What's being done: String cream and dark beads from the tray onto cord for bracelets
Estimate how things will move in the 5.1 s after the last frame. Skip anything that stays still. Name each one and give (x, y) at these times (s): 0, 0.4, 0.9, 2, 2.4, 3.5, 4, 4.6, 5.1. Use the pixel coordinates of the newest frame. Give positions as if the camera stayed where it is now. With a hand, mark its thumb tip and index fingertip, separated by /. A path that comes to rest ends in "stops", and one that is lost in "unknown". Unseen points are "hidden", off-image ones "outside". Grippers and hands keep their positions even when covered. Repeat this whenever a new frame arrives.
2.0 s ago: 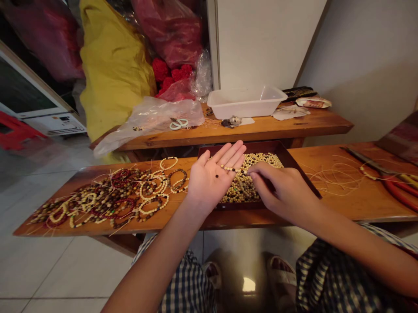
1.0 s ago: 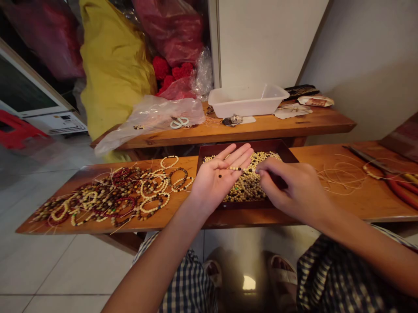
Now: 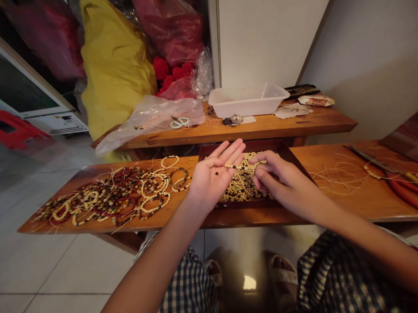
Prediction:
cord strung with cream and dark beads: (238, 167) (236, 162) (234, 172) (234, 172) (232, 175) (263, 145) (265, 147) (259, 152) (258, 151)
left hand: (228, 166)/(229, 141) (225, 157)/(228, 138) (211, 147)/(224, 137) (212, 148)/(225, 137) (206, 147)/(221, 136) (221, 169)/(221, 173) (241, 169)/(241, 171) (238, 161)/(228, 142) (241, 158)/(241, 159)
right hand: (254, 172)/(249, 169) (254, 171)/(258, 180) (259, 172)/(255, 176) (260, 172)/(255, 175) (252, 177)/(249, 182) (272, 159)/(277, 166) (275, 159)/(280, 166) stops

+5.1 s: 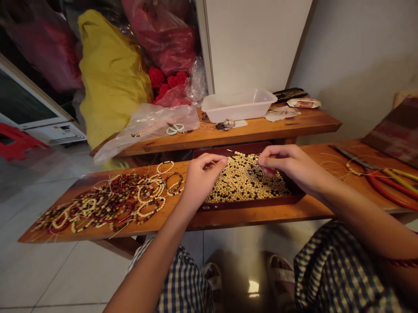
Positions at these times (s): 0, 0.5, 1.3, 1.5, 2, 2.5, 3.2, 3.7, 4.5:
left hand: (227, 161)/(229, 162) (217, 165)/(221, 164) (232, 188)/(234, 190) (233, 184)/(234, 190) (240, 173)/(236, 172) (233, 161)/(229, 163) (231, 160)/(227, 158) (226, 152)/(227, 157) (222, 154)/(224, 158)
right hand: (258, 163)/(263, 168) (259, 162)/(265, 168) (258, 164)/(264, 169) (259, 164)/(263, 169) (263, 163)/(266, 166) (262, 165)/(264, 167) (261, 167)/(264, 171) (257, 167)/(262, 172) (262, 151)/(263, 155)

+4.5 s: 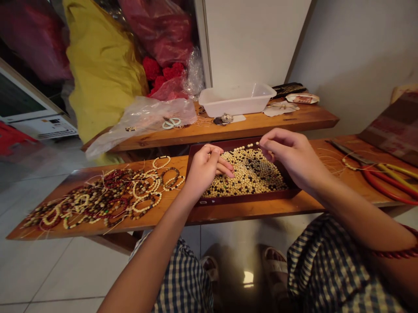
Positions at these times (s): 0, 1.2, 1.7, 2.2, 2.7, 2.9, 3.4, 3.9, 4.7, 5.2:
cord strung with cream and dark beads: (249, 146) (239, 149) (233, 151) (233, 154) (235, 155) (234, 155) (234, 156) (235, 157) (233, 158) (235, 162)
left hand: (220, 148)/(222, 153) (222, 153)/(225, 157) (221, 154)/(224, 157) (227, 155)/(232, 155) (232, 158)/(236, 160) (234, 161)/(236, 160) (237, 164)/(238, 161) (236, 162)/(237, 163) (233, 162)/(236, 162) (234, 165)/(235, 166)
right hand: (261, 145)/(262, 149) (256, 135)/(267, 142) (261, 130)/(268, 136) (260, 129)/(268, 136) (261, 131)/(267, 136) (256, 134)/(263, 139) (257, 133)/(262, 138) (258, 131)/(263, 134) (260, 128)/(263, 131) (264, 122)/(263, 128)

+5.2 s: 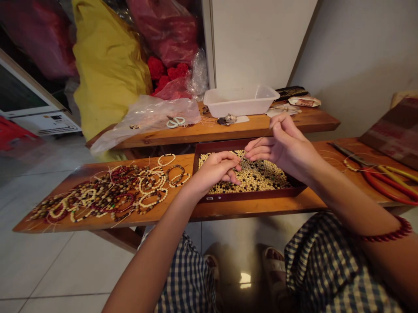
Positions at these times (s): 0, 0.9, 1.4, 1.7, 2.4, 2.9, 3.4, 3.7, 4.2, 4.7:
cord strung with cream and dark beads: (242, 159) (250, 160) (249, 159) (249, 160) (241, 171) (245, 160) (258, 151) (260, 159) (259, 163) (269, 153)
left hand: (241, 163)/(242, 164) (236, 169)/(238, 168) (249, 165)/(249, 167) (242, 161)/(241, 163) (218, 145)/(220, 146) (203, 142)/(202, 142) (210, 155)/(212, 156) (211, 160)/(213, 161) (212, 159)/(215, 161) (218, 161)/(219, 167)
right hand: (274, 121)/(272, 127) (277, 119)/(279, 125) (269, 126)/(267, 131) (268, 138)/(265, 145) (269, 185)/(270, 189) (267, 155)/(270, 159) (279, 136)/(281, 139) (281, 134)/(284, 137) (278, 127)/(285, 132) (278, 143)/(283, 148)

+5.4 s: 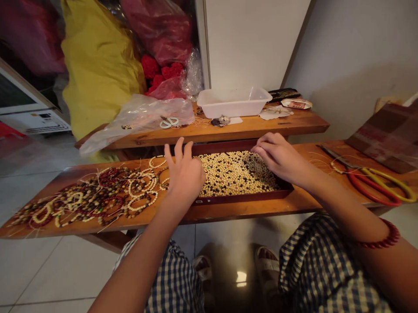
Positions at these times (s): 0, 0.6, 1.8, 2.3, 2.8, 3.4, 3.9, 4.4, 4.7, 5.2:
cord strung with cream and dark beads: (250, 155) (249, 148) (251, 153) (249, 154) (246, 154) (237, 156) stops
left hand: (203, 168)/(203, 169) (217, 176)/(220, 176) (230, 158)/(232, 151) (231, 158)/(233, 152) (231, 159)/(232, 154) (230, 157)/(230, 151) (232, 157)/(231, 149) (232, 156)/(232, 147) (233, 156)/(232, 148) (233, 160)/(232, 148)
right hand: (256, 151)/(253, 154) (257, 142)/(246, 148) (259, 139)/(255, 144) (257, 142)/(254, 145) (255, 145)/(251, 147) (240, 158)/(238, 161) (244, 159)/(241, 163) (243, 157)/(243, 162) (244, 156)/(243, 161) (244, 160)/(241, 164)

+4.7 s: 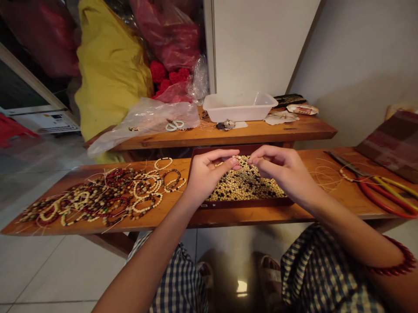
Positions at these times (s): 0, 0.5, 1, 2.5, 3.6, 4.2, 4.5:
cord strung with cream and dark beads: (246, 160) (244, 160) (244, 161) (243, 161) (249, 147) (245, 156) (244, 156)
left hand: (240, 160)/(240, 153) (241, 164)/(240, 153) (236, 158)/(228, 143) (237, 159)/(232, 138) (206, 162)/(206, 166) (195, 173)/(197, 177) (195, 176)/(198, 177)
right hand: (252, 161)/(251, 166) (252, 165)/(249, 169) (253, 164)/(249, 168) (252, 165)/(248, 169) (254, 154)/(254, 156) (252, 161)/(252, 163) (252, 161)/(251, 162)

